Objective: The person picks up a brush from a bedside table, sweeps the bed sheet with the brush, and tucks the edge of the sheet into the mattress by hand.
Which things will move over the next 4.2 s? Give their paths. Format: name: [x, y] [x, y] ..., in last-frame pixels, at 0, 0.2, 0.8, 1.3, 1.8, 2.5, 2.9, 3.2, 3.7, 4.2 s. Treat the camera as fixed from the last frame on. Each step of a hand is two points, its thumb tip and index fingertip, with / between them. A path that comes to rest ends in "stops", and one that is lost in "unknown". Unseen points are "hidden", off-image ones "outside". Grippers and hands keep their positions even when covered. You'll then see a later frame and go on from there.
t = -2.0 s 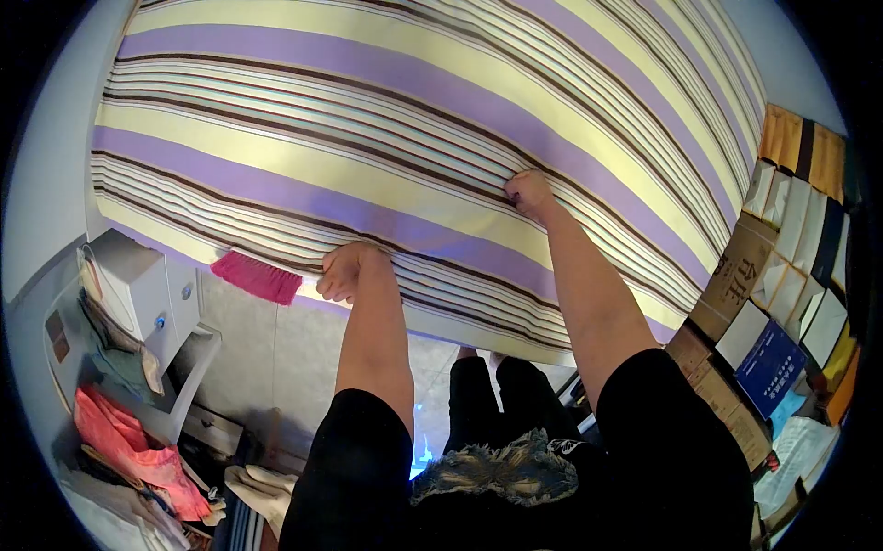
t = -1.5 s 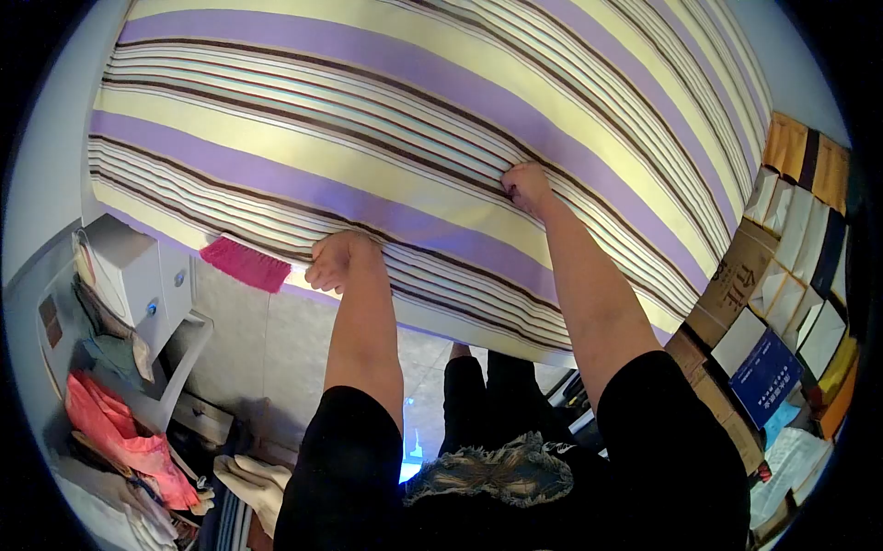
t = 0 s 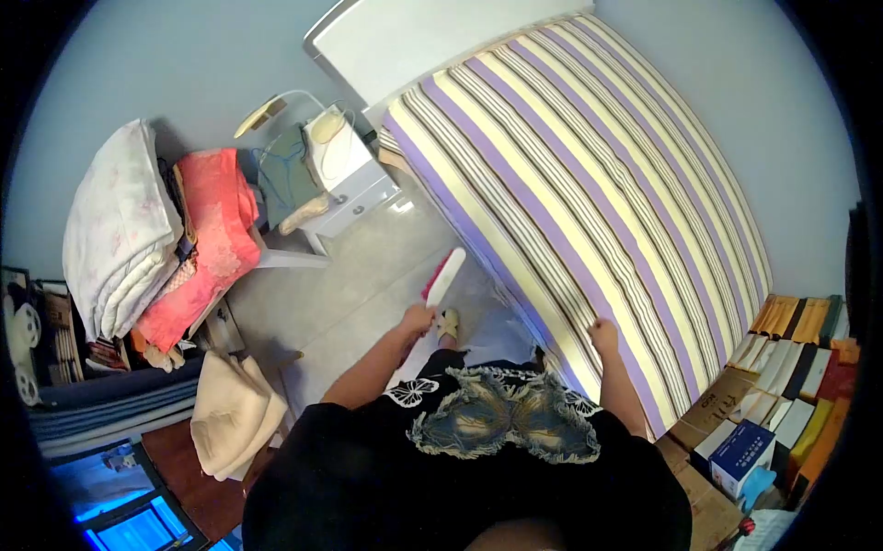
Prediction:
white brush with pink bristles: [439, 287] [399, 254] [423, 163] [442, 120] [445, 137] [551, 243] [587, 298] [547, 228] [577, 436] [568, 305]
left hand: [437, 309]/[434, 319] [404, 277]/[404, 287] [436, 192]/[442, 201] [455, 155]/[463, 163] [396, 122]/[399, 128] [418, 166]/[417, 171] [474, 198]/[472, 202] [505, 214]/[502, 217] [506, 227]/[503, 230] [503, 203]/[501, 206]
right hand: [589, 329]/[594, 331] [525, 303]/[527, 298] [439, 218]/[437, 217] [454, 155]/[448, 173] [433, 155]/[436, 164] [522, 270]/[521, 275] [549, 303]/[543, 306] [537, 261]/[535, 266] [566, 420]/[554, 417] [537, 314]/[531, 317]

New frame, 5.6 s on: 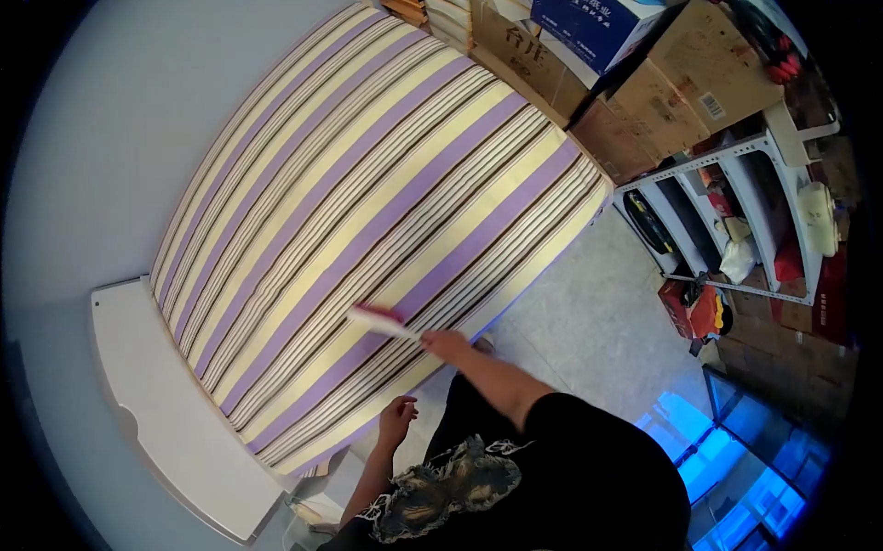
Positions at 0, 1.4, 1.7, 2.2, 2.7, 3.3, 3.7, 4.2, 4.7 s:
white brush with pink bristles: [386, 324] [385, 283] [593, 192] [395, 343] [600, 221] [405, 290] [584, 212] [319, 341] [467, 134]
left hand: [412, 404]/[414, 401] [402, 411]/[405, 409] [406, 408]/[408, 406] [413, 388]/[415, 388] [410, 388]/[412, 387] [384, 384]/[387, 383] [370, 391]/[373, 393] [368, 399]/[371, 398] [415, 368]/[419, 368]
right hand: [429, 342]/[434, 342] [427, 300]/[431, 297] [583, 219]/[588, 225] [441, 352]/[443, 348] [605, 259]/[609, 261] [452, 310]/[459, 307] [576, 247]/[580, 253] [345, 337]/[349, 333] [494, 167]/[498, 168]

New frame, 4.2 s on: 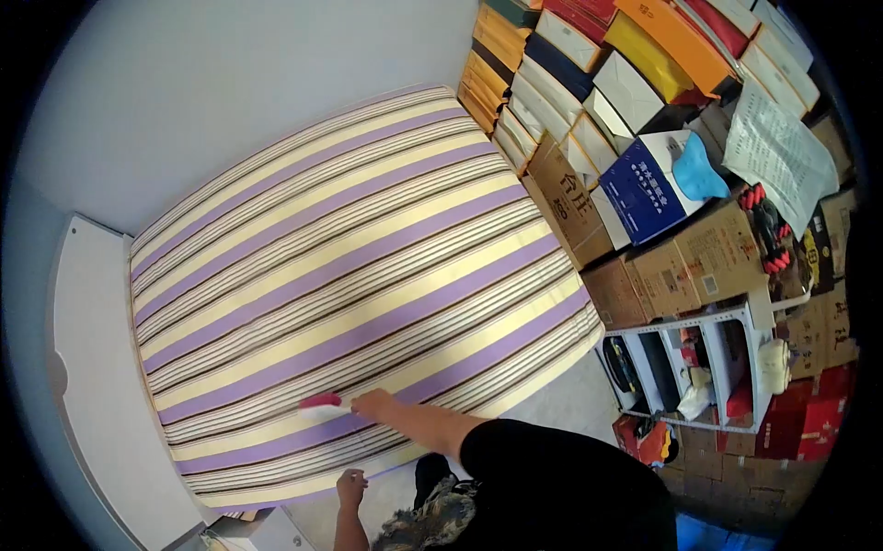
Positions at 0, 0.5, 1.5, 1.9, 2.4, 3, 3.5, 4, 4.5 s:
white brush with pink bristles: [328, 406] [517, 265] [538, 239] [556, 266] [465, 231] [406, 243] [501, 198] [320, 254] [500, 167]
left hand: [361, 473]/[363, 472] [420, 455]/[421, 455] [436, 421]/[435, 421] [444, 411]/[443, 411] [449, 375]/[447, 371] [350, 287]/[330, 295] [347, 286]/[330, 285] stops
right hand: [360, 411]/[361, 408] [532, 301]/[532, 301] [554, 273]/[554, 274] [556, 311]/[555, 312] [481, 273]/[479, 273] [444, 273]/[441, 265] [520, 227]/[517, 227] [357, 260]/[354, 255] [503, 184]/[509, 181]

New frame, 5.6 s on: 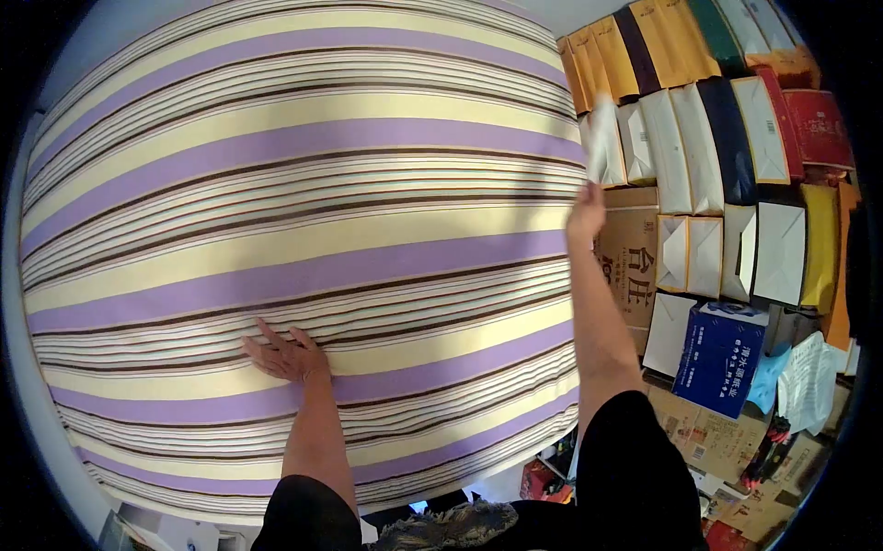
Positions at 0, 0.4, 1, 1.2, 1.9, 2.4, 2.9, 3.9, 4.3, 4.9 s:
white brush with pink bristles: [600, 145] [261, 170] [548, 211] [557, 212] [544, 214] [540, 221] [534, 222] [540, 214] [539, 209] [470, 113]
left hand: [287, 327]/[257, 319] [291, 328]/[262, 319] [292, 325]/[262, 319] [291, 326]/[263, 318] [302, 324]/[274, 316] [304, 323]/[277, 314] [317, 319]/[280, 312] [339, 298]/[336, 302] [207, 384]/[179, 391] [334, 142]/[309, 119]
right hand: [579, 190]/[584, 187] [343, 201]/[337, 183] [541, 274]/[546, 272] [524, 280]/[530, 282] [520, 280]/[527, 278] [524, 279]/[530, 276] [521, 279]/[529, 276] [520, 279]/[527, 278] [520, 279]/[526, 279] [454, 195]/[455, 190]

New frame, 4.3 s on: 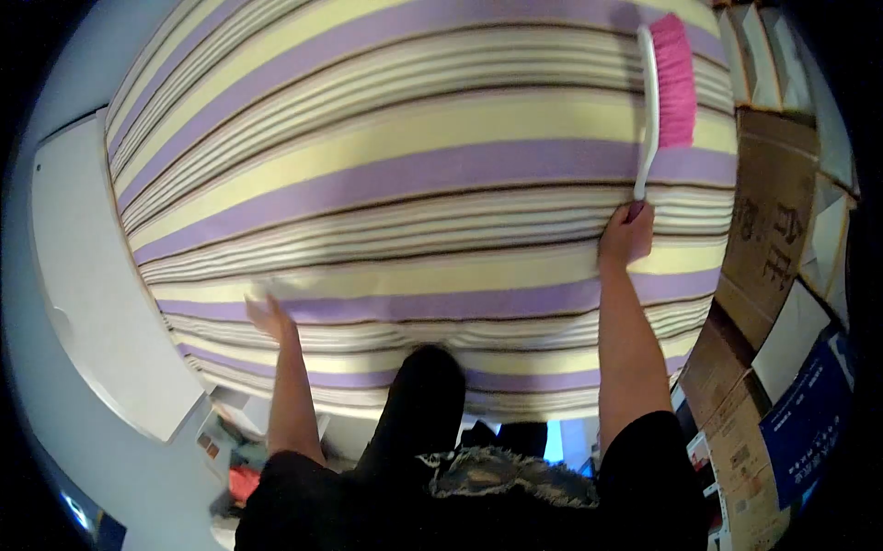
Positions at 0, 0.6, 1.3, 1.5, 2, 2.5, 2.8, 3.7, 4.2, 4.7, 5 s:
white brush with pink bristles: [660, 110] outside [752, 98] [756, 73] [749, 84] [740, 84] [736, 73] hidden hidden [726, 25] hidden
left hand: [269, 291]/[248, 297] [355, 42]/[316, 29] [341, 29]/[311, 15] [345, 34]/[315, 15] [360, 31]/[331, 14] outside outside outside outside outside outside
right hand: [628, 205]/[637, 207] [504, 80]/[512, 74] [704, 96]/[713, 108] [682, 87]/[689, 93] [677, 97]/[695, 105] [676, 98]/[689, 101] [675, 79]/[681, 82] unknown

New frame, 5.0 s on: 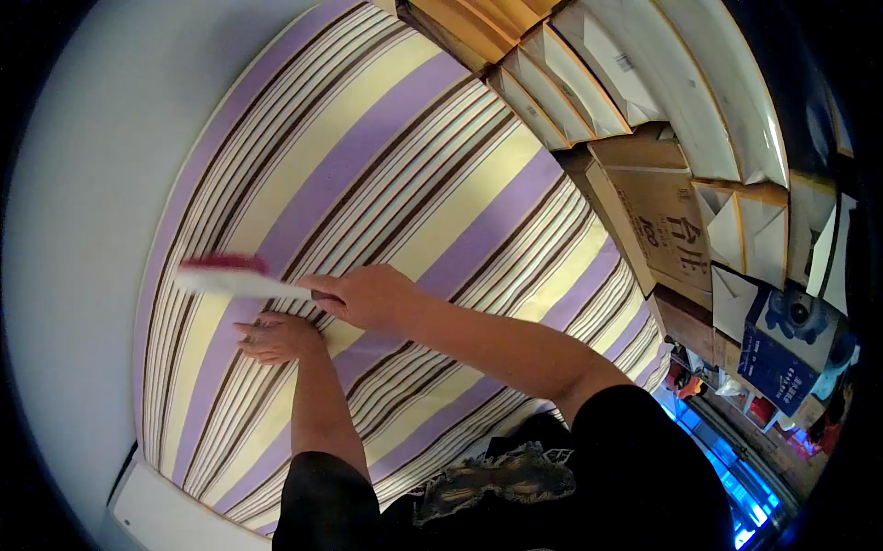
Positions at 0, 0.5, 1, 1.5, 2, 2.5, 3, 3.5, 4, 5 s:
white brush with pink bristles: [241, 280] [508, 231] [504, 241] [494, 246] [502, 261] [496, 378] [669, 422] [602, 422] [664, 440] [629, 467]
left hand: [259, 317]/[236, 327] [259, 314]/[235, 327] [263, 316]/[240, 329] [273, 320]/[246, 327] [491, 420]/[472, 411] [505, 426]/[488, 415] [498, 428]/[495, 420] [524, 450]/[516, 452] [610, 480]/[606, 474] outside
right hand: [323, 304]/[310, 279] [533, 317]/[542, 299] [523, 322]/[528, 309] [523, 325]/[532, 312] [528, 328]/[537, 317] [529, 403]/[522, 394] [647, 434]/[643, 431] [611, 443]/[607, 435] [646, 465]/[642, 462] [622, 482]/[622, 476]

